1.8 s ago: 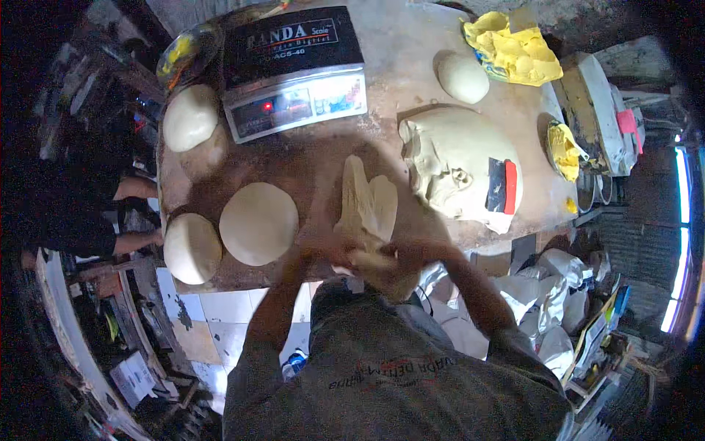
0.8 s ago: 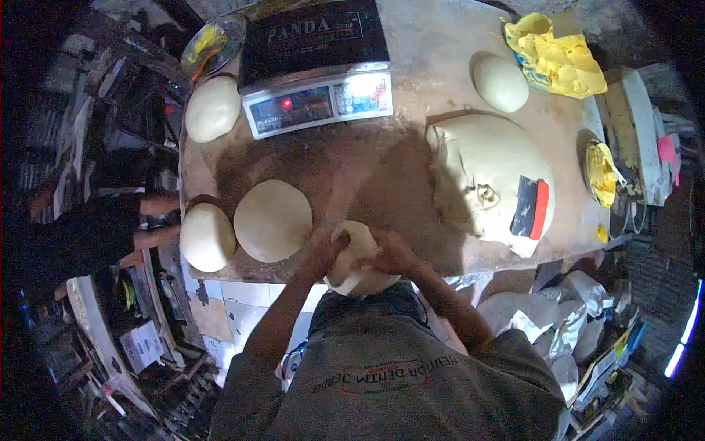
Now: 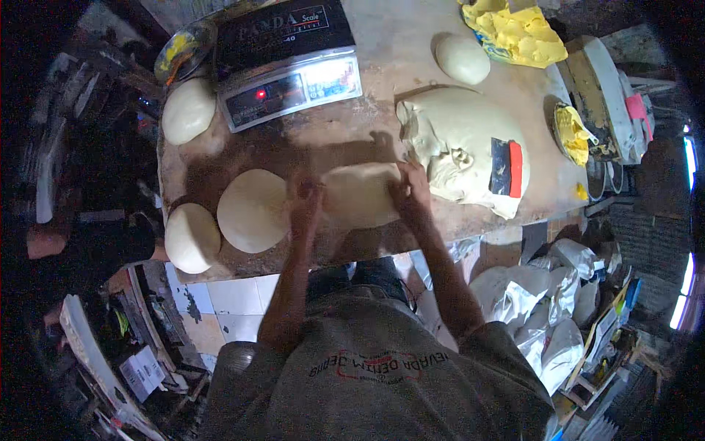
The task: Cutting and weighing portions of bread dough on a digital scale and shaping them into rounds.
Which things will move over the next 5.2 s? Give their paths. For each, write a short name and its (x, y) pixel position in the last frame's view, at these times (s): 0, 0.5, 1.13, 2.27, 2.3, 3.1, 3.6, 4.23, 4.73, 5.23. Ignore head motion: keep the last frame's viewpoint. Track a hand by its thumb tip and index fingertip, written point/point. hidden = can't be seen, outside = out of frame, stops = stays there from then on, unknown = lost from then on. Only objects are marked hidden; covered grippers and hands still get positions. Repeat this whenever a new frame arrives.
dough portion: (359, 195) (349, 173) (329, 164) (341, 198) (346, 207) (366, 208) (343, 158) (353, 181) (366, 237) (367, 205)
left hand: (318, 185)/(306, 177) (353, 128)/(352, 127) (342, 163)/(330, 139) (335, 159)/(333, 154) (346, 172)/(345, 166) (345, 228)/(329, 217) (345, 161)/(331, 147) (336, 124)/(339, 123) (369, 196)/(368, 180) (323, 204)/(312, 201)
right hand: (380, 194)/(387, 169) (372, 165)/(387, 146) (341, 151)/(354, 127) (337, 165)/(333, 160) (348, 174)/(345, 171) (347, 193)/(346, 177) (360, 173)/(357, 133) (329, 127)/(328, 110) (392, 208)/(386, 204) (324, 170)/(317, 169)

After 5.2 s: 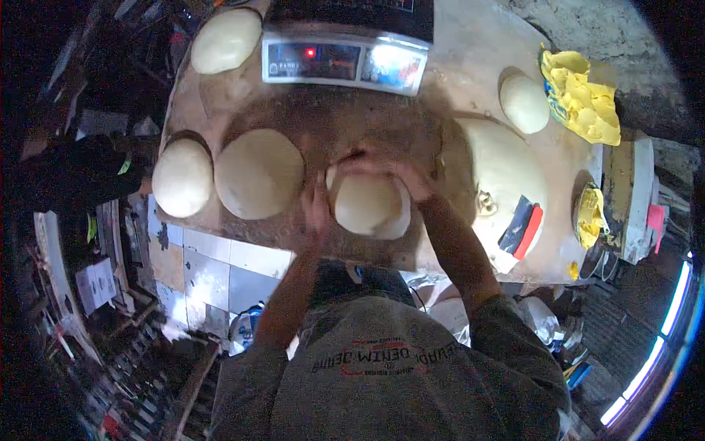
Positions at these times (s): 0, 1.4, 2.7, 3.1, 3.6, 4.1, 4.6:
dough portion: (369, 201) (363, 207) (486, 44) (450, 61) stops
red-handled dough scraper: (521, 228) (521, 228) (521, 228) (521, 228) (515, 200) (519, 216) (469, 205)
large dough mass: (499, 190) (499, 190) (499, 190) (499, 190) (499, 190) (499, 190) (479, 181)
left hand: (328, 188)/(316, 180) (344, 163)/(346, 143) unknown
right hand: (343, 158)/(335, 153) (398, 192)/(401, 178) (544, 56)/(550, 58) (529, 222)/(538, 223) (504, 213)/(521, 218) (513, 217)/(513, 208) (469, 216)/(475, 200)

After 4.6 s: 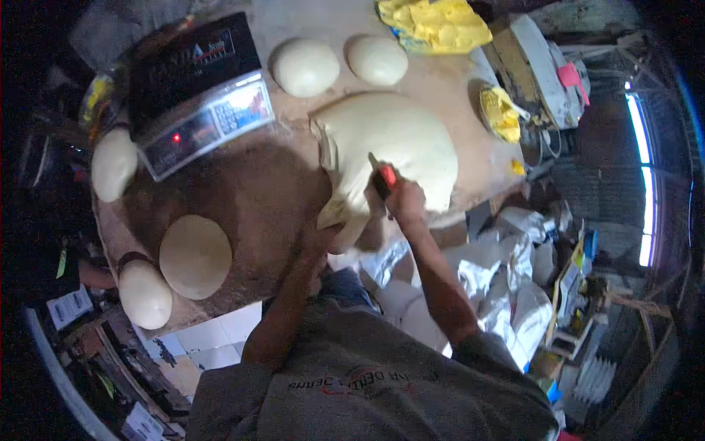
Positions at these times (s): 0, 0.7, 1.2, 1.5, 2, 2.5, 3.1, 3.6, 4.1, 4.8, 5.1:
red-handled dough scraper: (383, 180) (353, 184) (363, 172) (305, 157) (310, 154) (304, 165) (482, 224) (488, 199) (321, 178) (326, 174) (439, 239)
dough portion: hidden (304, 233) (305, 215) (318, 225) (164, 51) (193, 58) stops
large dough mass: (386, 154) (397, 153) (397, 153) (397, 153) (397, 153) (397, 153) (397, 153) (401, 155) (394, 158) (403, 155) (403, 155)
left hand: (342, 219)/(336, 212) (286, 265)/(270, 246) (323, 191)/(302, 162) (314, 203)/(300, 193) (116, 57)/(131, 39) (146, 75)/(140, 72) (325, 107)/(301, 105) (361, 189)/(350, 178) (301, 217)/(303, 213) (189, 81)/(188, 69) (289, 132)/(278, 119)
right hand: (394, 188)/(392, 171) (359, 179)/(368, 175) (368, 166)/(367, 162) (313, 149)/(314, 145) (328, 158)/(331, 158) (328, 174)/(328, 170) (473, 235)/(481, 218) (482, 202)/(487, 187) (326, 187)/(324, 176) (335, 187)/(338, 176) (436, 242)/(444, 229)

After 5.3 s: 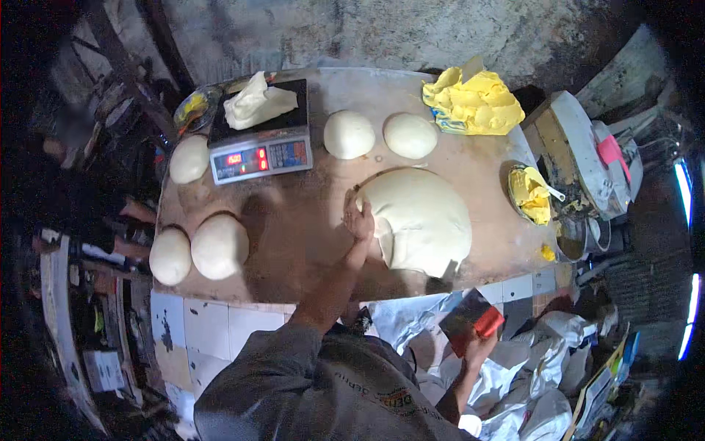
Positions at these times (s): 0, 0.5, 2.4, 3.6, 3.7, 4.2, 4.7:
red-handled dough scraper: (473, 322) (481, 308) (479, 326) (365, 238) (356, 203) (395, 231) (485, 310)
left hand: (367, 202)/(352, 192) (355, 210)/(339, 200) (358, 193)/(343, 183) (322, 199)/(321, 190) (316, 197)/(315, 188) (252, 97)/(247, 88) (379, 238)/(354, 222)
right hand: (472, 327)/(483, 318) (480, 313)/(492, 302) (482, 332)/(498, 329) (368, 242)/(378, 239) (360, 207)/(373, 202) (400, 234)/(417, 230) (487, 307)/(497, 305)

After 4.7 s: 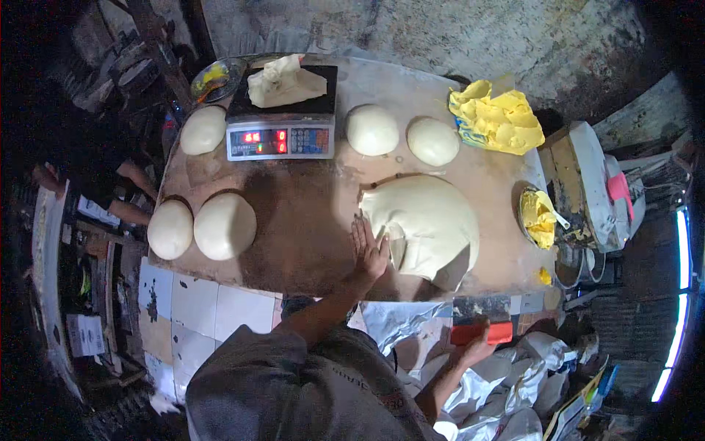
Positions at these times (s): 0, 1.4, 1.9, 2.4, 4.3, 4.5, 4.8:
red-handled dough scraper: (481, 321) (348, 177) (430, 311) (470, 336) (418, 218) stops
dough portion: (285, 84) (285, 84) (285, 84) (285, 84) (294, 52) (299, 167) (283, 194)
left hand: (384, 237)/(362, 218) (237, 107)/(234, 95) (342, 56)/(343, 62) (364, 228)/(348, 210) (253, 108)/(250, 106) (254, 113)/(255, 109) (307, 189)/(304, 174)
right hand: (484, 319)/(493, 317) (354, 180)/(370, 182) (429, 313)/(444, 316) (478, 339)/(485, 338) (351, 47)/(343, 45) (336, 180)/(334, 168) (363, 205)/(382, 187)

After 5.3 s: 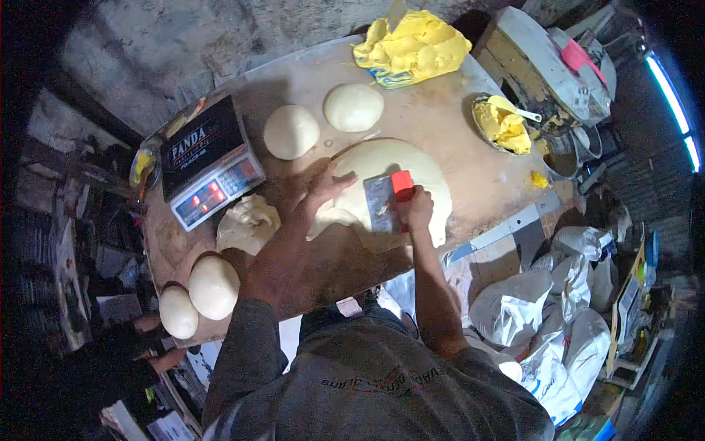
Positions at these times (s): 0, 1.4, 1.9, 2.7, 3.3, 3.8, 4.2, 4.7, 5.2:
red-handled dough scraper: (389, 200) (330, 197) (369, 245) (323, 185) (335, 197) (402, 251) (440, 224) (182, 166) (150, 172)
dough portion: hidden (332, 265) (322, 247) (157, 153) (192, 151) (192, 151) (192, 151) (178, 151) (188, 153)
left hand: (356, 177)/(346, 161) (305, 319)/(303, 311) (323, 261)/(303, 236) (136, 170)/(135, 145) (164, 157)/(150, 161) (336, 227)/(331, 221) (220, 162)/(193, 166) (179, 174)/(177, 161) (181, 173)/(176, 173)
right hand: (395, 203)/(414, 187) (345, 202)/(348, 185) (368, 248)/(375, 238) (334, 187)/(336, 170) (346, 195)/(352, 176) (409, 256)/(437, 235) (447, 231)/(479, 216) (205, 171)/(204, 150) (175, 176)/(164, 155)

